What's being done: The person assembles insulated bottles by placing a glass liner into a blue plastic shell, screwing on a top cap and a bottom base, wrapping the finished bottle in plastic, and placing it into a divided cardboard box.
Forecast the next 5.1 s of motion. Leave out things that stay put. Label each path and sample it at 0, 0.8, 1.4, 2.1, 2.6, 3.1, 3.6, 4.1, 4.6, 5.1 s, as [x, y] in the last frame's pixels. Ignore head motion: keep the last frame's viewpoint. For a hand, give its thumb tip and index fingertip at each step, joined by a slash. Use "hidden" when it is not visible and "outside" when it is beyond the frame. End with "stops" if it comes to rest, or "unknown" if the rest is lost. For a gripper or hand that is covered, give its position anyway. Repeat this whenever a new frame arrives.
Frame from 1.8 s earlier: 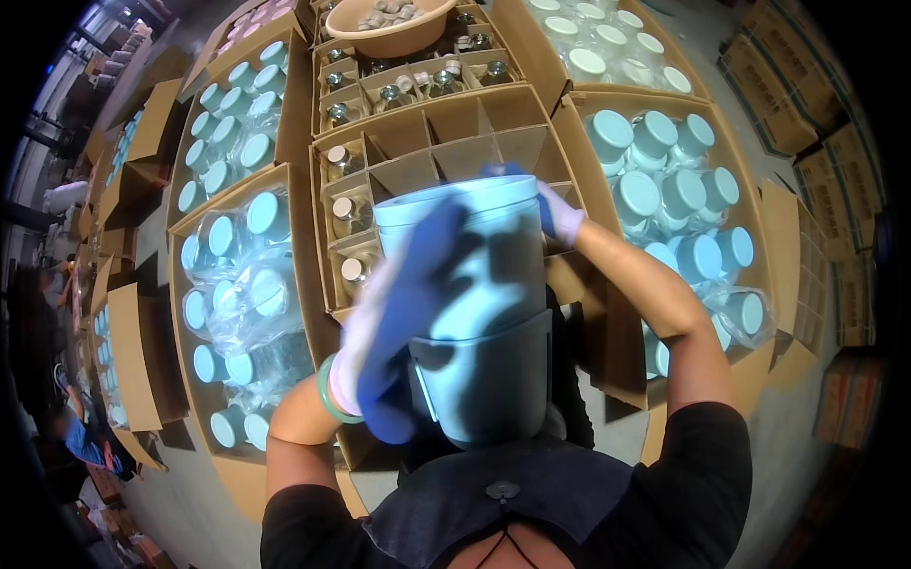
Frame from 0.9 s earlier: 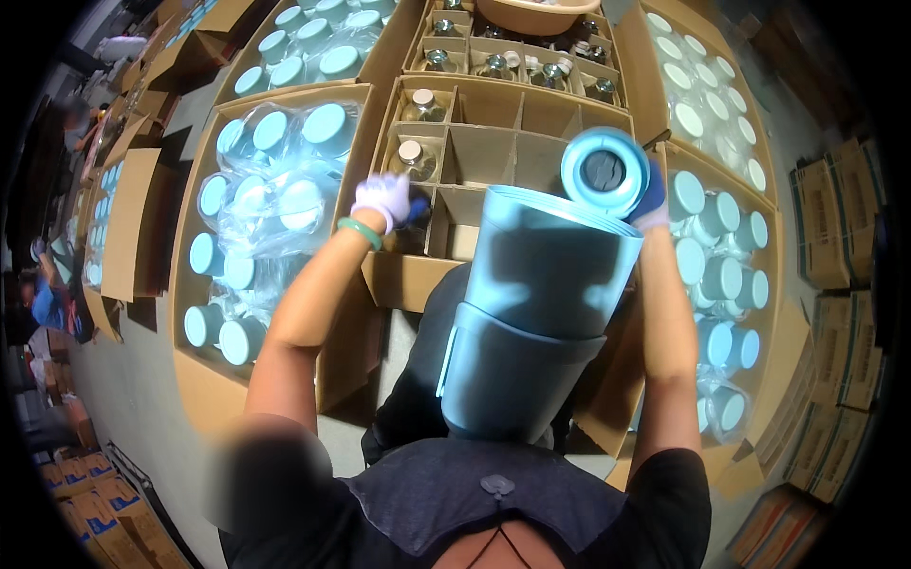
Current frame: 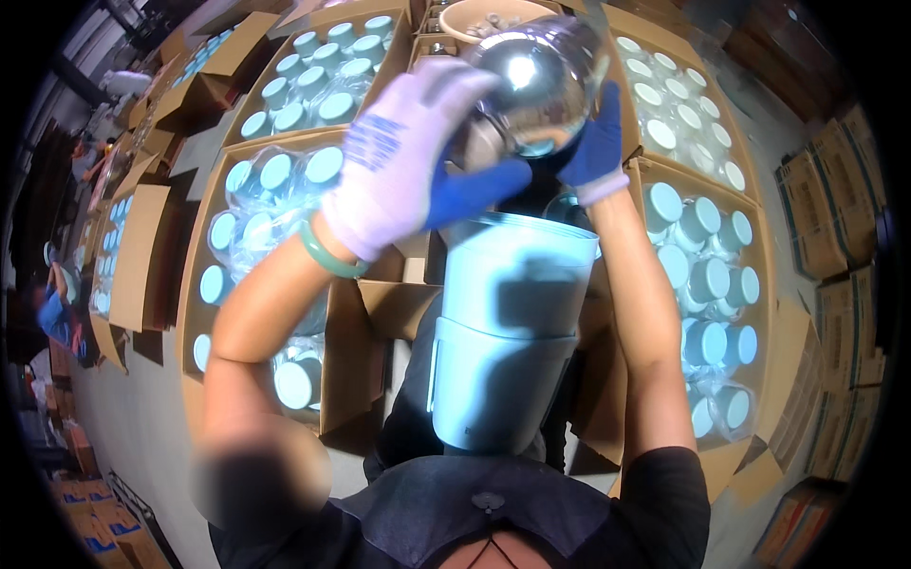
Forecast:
blue round base cap: [567, 211] [583, 219] [617, 169] [790, 205] [792, 214] [754, 183] [741, 121] [687, 156] [552, 203] [569, 217]
silvery glass liner: [530, 88] [517, 229] hidden hidden hidden hidden hidden hidden hidden hidden
left hand: [483, 134]/[481, 58] [483, 182]/[508, 175] [544, 154]/[533, 176] [566, 161]/[574, 74] [582, 178]/[589, 71] [536, 158]/[591, 86] [570, 130]/[570, 47] [537, 153]/[593, 120] [476, 175]/[506, 178] [503, 196]/[523, 192]
right hand: [587, 104]/[542, 86] [616, 192]/[593, 190] [607, 190]/[615, 181] [656, 130]/[663, 83] [597, 155]/[622, 51] [677, 95]/[608, 47] [617, 110]/[604, 40] [638, 109]/[598, 84] [571, 232]/[537, 201] [583, 203]/[551, 212]

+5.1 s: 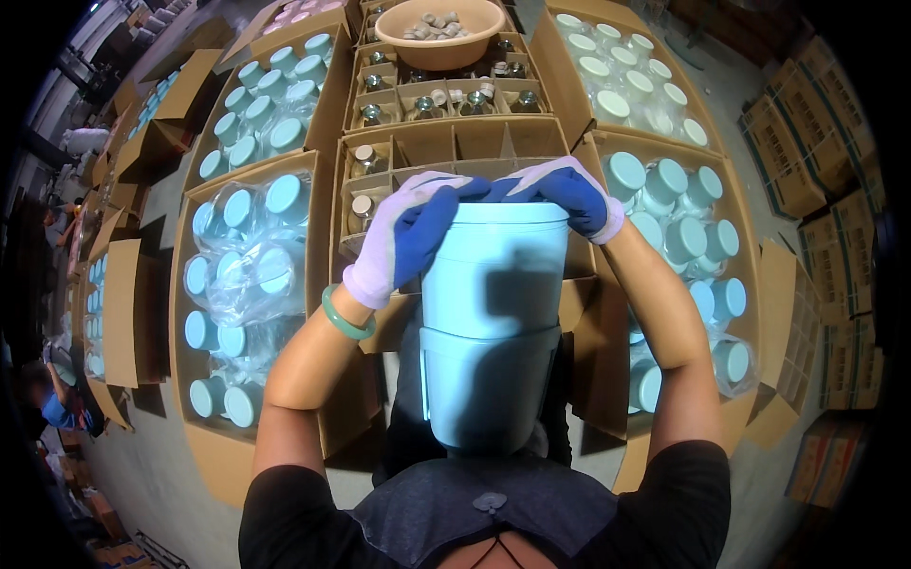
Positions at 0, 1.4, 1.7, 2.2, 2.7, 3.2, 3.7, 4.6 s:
blue round base cap: [505, 213] [498, 215] [498, 217] [476, 217] [480, 219] [489, 212] [522, 221] [491, 223]
left hand: [453, 198]/[473, 191] [439, 190]/[468, 197] [430, 183]/[465, 193] [419, 185]/[456, 196] [443, 196]/[466, 182] [415, 164]/[462, 178] [482, 209]/[512, 188] [432, 197]/[465, 196]
right hand: [535, 191]/[505, 206] [542, 192]/[513, 204] [533, 194]/[508, 195] [523, 206]/[499, 196] [546, 213]/[510, 179] [546, 190]/[519, 168] [538, 203]/[510, 199] [544, 196]/[508, 208]

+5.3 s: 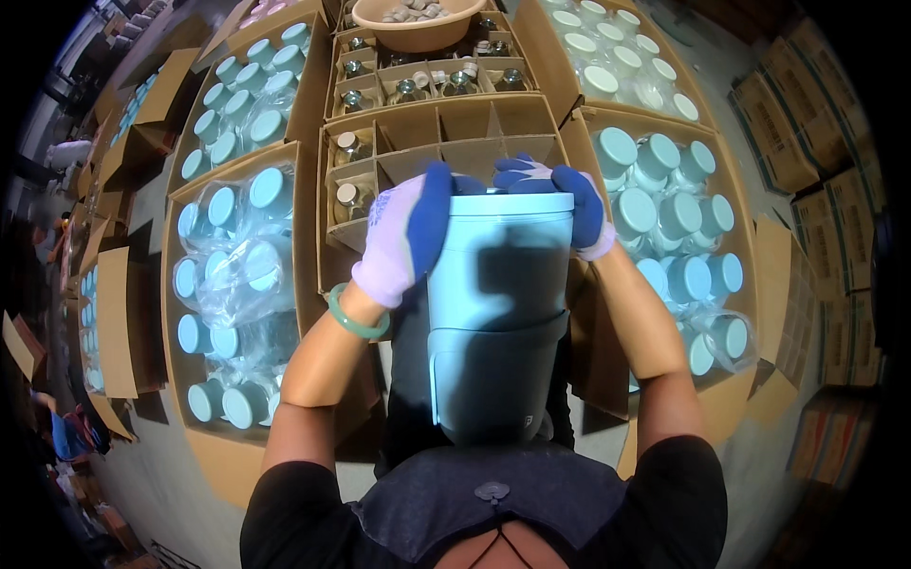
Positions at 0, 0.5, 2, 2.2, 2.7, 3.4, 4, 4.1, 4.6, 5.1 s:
blue plastic bottle shell: [498, 324] [487, 322] [482, 319] [479, 323] [501, 307] [553, 360] [485, 397] [495, 380] [433, 354] [474, 330]
blue round base cap: [507, 203] [480, 200] [476, 204] [454, 210] [530, 196] [617, 253] [491, 326] [499, 287] [370, 247] [476, 215]
clear plastic bag: hidden hidden hidden hidden hidden hidden hidden hidden [509, 315] [544, 149]
left hand: [453, 187]/[471, 182] [409, 165]/[458, 178] [423, 167]/[457, 166] [447, 185]/[469, 166] [470, 171]/[497, 139] [564, 220]/[562, 154] [401, 306]/[439, 162] [426, 268]/[461, 159] [324, 230]/[342, 169] [414, 198]/[451, 162]
right hand: [544, 178]/[508, 187] [537, 169]/[498, 181] [522, 201]/[480, 155] [514, 228]/[465, 170] [534, 192]/[509, 180] [589, 226]/[580, 200] [512, 311]/[460, 267] [498, 294]/[485, 239] [544, 367]/[525, 339] [597, 100]/[589, 83]

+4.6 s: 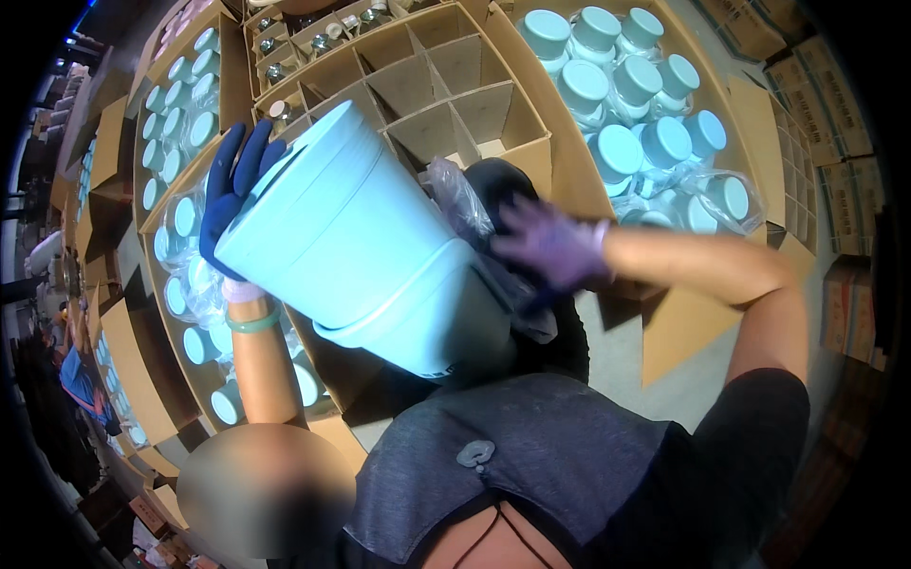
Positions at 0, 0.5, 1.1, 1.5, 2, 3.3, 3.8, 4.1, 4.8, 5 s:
blue plastic bottle shell: [387, 270] [425, 235] [438, 203] [438, 203] [429, 213] [290, 267] [175, 357] [218, 338] [262, 313] [262, 313]
blue round base cap: [288, 185] [383, 118] [405, 91] [405, 91] [392, 91] hidden hidden hidden hidden hidden
clear plastic bag: [467, 213] [449, 40] [368, 64] [406, 153] [433, 165] [288, 323] [184, 392] [235, 350] [254, 330] [254, 330]
blue plastic bottle shell: [223, 336] [223, 336] [223, 336] [223, 336] [223, 336] hidden hidden hidden [244, 322] [255, 314]
left hand: [232, 184]/[241, 128] [306, 122]/[339, 79] [322, 97]/[317, 87] [387, 323]/[392, 299] [421, 338]/[398, 309] [172, 253]/[136, 221] [131, 429]/[91, 426] [216, 390]/[177, 383] [253, 346]/[254, 341] [262, 337]/[262, 337]
right hand: [521, 258]/[492, 234] outside [481, 64]/[462, 45] [541, 229]/[527, 211] [510, 295]/[497, 271] [388, 278]/[358, 211] [218, 292]/[191, 265] [254, 290]/[234, 284] [400, 237]/[379, 218] [505, 239]/[499, 212]

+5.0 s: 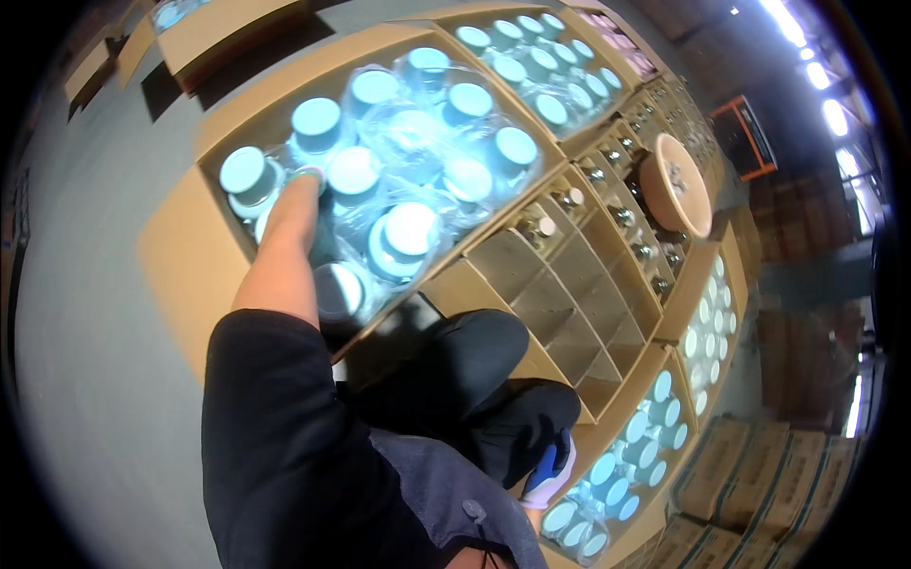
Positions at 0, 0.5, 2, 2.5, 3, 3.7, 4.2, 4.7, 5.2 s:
blue plastic bottle shell: [352, 185] [361, 148] [583, 429] [565, 401] [572, 404] [562, 390] [575, 408] [575, 398] [572, 397]
clear plastic bag: hidden [344, 184] [483, 398] [639, 351] [661, 330] [590, 439] hidden hidden hidden
blue round base cap: hidden hidden hidden hidden [646, 354] [631, 334] [661, 375] [652, 342] [678, 349]
left hand: [325, 197]/[320, 192] [327, 178]/[319, 156] [553, 343]/[555, 362] [646, 321]/[651, 322] [638, 309]/[639, 315] [615, 303]/[613, 312] [655, 361]/[669, 332] [635, 269]/[638, 252] [691, 239]/[688, 172]
right hand: [551, 447]/[564, 434] [551, 442]/[563, 427] [645, 495]/[678, 496] [530, 477]/[543, 472] [668, 379]/[669, 360] [547, 482]/[541, 463] [670, 367]/[651, 350] [704, 393]/[711, 377] [693, 409]/[693, 391]

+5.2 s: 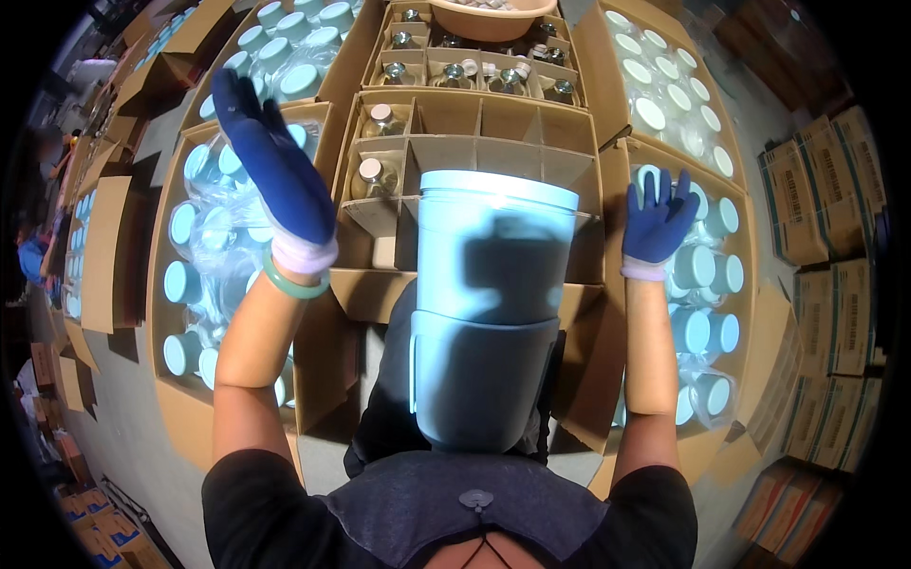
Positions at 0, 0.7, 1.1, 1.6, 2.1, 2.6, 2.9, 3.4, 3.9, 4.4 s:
blue plastic bottle shell: [487, 316] [487, 316] [487, 316] [487, 316] [487, 316] [481, 338] [491, 352] stops
blue round base cap: [500, 188] [543, 145] [546, 183] [564, 183] [590, 183] [542, 184] [557, 155] [603, 123] [653, 151] [632, 160]
silvery glass liner: [373, 178] [367, 174] [364, 171] [513, 62] [527, 151] hidden hidden hidden hidden hidden
left hand: [237, 134]/[217, 75] [397, 112]/[388, 103] [388, 172]/[366, 154] [481, 97]/[476, 31] [430, 148]/[447, 122] [491, 219]/[495, 233] [507, 115]/[505, 146] [583, 161]/[585, 53] [616, 201]/[618, 78] [583, 211]/[617, 101]
right hand: [692, 199]/[679, 173] [594, 132]/[566, 121] [588, 198]/[599, 190] [549, 78]/[509, 63] [581, 192]/[547, 177] [562, 208]/[551, 210] [573, 173]/[576, 168] [680, 120]/[677, 56] [661, 195]/[624, 58] [696, 149]/[592, 62]

